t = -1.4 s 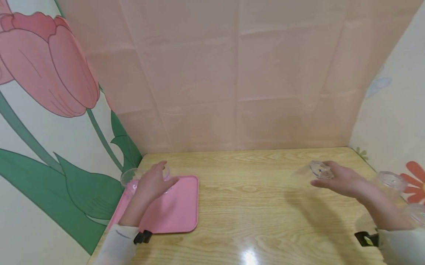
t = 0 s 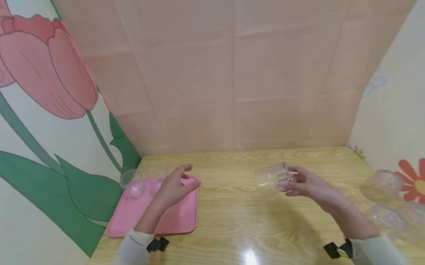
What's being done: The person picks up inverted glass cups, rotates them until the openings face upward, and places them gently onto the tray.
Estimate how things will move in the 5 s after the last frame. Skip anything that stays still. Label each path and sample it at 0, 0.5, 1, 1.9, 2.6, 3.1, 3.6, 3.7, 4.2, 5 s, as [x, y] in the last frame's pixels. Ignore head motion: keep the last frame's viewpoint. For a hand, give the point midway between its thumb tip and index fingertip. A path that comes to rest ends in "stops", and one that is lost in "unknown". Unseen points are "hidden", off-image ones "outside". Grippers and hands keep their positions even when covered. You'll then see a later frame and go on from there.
clear glass cup: [274, 178] [264, 178] [255, 178] [244, 179] [239, 178] [238, 177] [236, 177] [234, 177] [227, 177] [212, 183]
left hand: [205, 173] [215, 175] [225, 177] [238, 181] [240, 179] [238, 180] [236, 179] [235, 179] [230, 179] [217, 183]
right hand: [293, 175] [280, 177] [270, 178] [257, 178] [253, 177] [251, 178] [254, 180] [256, 180] [273, 182] [303, 182]

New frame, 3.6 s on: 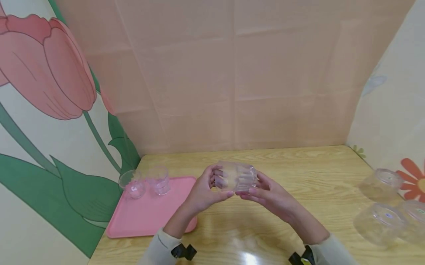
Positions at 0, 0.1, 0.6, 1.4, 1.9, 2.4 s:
clear glass cup: [236, 177] [234, 177] [226, 178] [211, 183] [199, 186] [186, 186]
left hand: [236, 179] [235, 179] [230, 179] [217, 183] [205, 186] [193, 184]
right hand: [254, 180] [256, 180] [273, 182] [303, 181] [321, 187] [346, 192]

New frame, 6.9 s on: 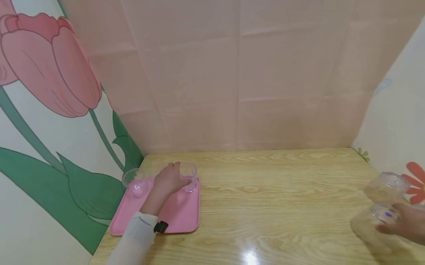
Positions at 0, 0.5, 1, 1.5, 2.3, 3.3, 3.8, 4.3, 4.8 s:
clear glass cup: hidden [360, 212] [345, 205] [328, 202] [298, 198] [270, 191] [263, 186] [256, 182] [249, 180]
left hand: [193, 172] [196, 173] [201, 174] [207, 177] [214, 179] [223, 183] [230, 184] [237, 186] [242, 186]

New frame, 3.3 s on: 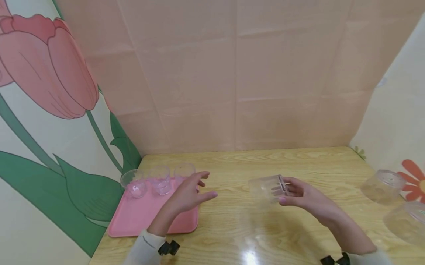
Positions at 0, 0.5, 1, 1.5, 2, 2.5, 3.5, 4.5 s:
clear glass cup: [268, 190] [261, 185] [255, 181] [247, 179] [242, 181] [241, 182] [233, 187] [210, 197]
left hand: [222, 183] [228, 184] [236, 186] [240, 186] [243, 185] [242, 186] [236, 190] [215, 199]
right hand: [289, 188] [278, 185] [268, 180] [261, 179] [258, 181] [257, 182] [267, 187] [293, 191]

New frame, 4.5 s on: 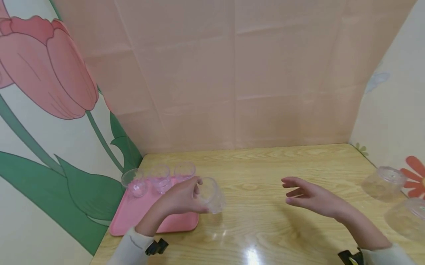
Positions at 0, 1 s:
clear glass cup: [210, 195] [184, 200]
left hand: [214, 198] [188, 200]
right hand: [293, 189] [335, 192]

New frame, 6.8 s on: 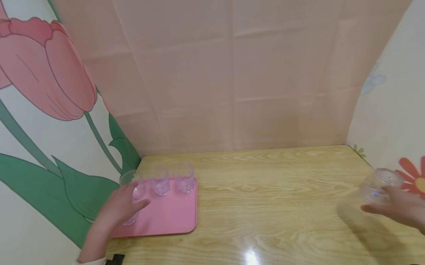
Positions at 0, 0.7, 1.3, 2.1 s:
clear glass cup: [366, 199] [335, 196] [312, 193] [287, 187]
left hand: [152, 192] [171, 189] [186, 188] [199, 186]
right hand: [379, 196] [349, 192] [330, 189] [306, 184]

